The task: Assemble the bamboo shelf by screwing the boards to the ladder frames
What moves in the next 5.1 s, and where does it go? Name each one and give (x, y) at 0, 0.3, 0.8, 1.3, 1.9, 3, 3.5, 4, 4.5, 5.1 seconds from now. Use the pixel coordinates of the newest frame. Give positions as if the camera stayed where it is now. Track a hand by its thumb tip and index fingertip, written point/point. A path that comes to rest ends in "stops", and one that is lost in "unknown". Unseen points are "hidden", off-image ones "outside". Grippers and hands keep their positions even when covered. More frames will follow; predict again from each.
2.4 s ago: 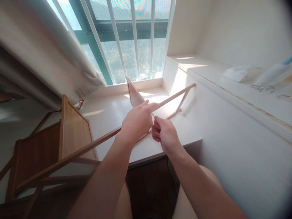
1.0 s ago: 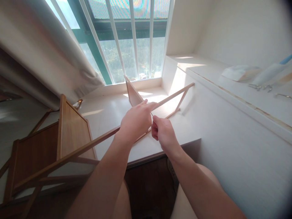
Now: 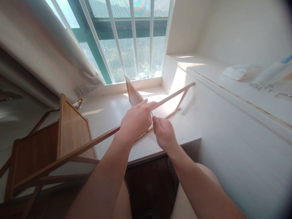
right hand: (153, 116)/(156, 131) (152, 119)/(154, 130) (153, 115)/(157, 131) (152, 115)/(154, 131) (154, 115)/(160, 127) (155, 115)/(161, 128) (153, 116)/(158, 128) (154, 115)/(156, 130) stops

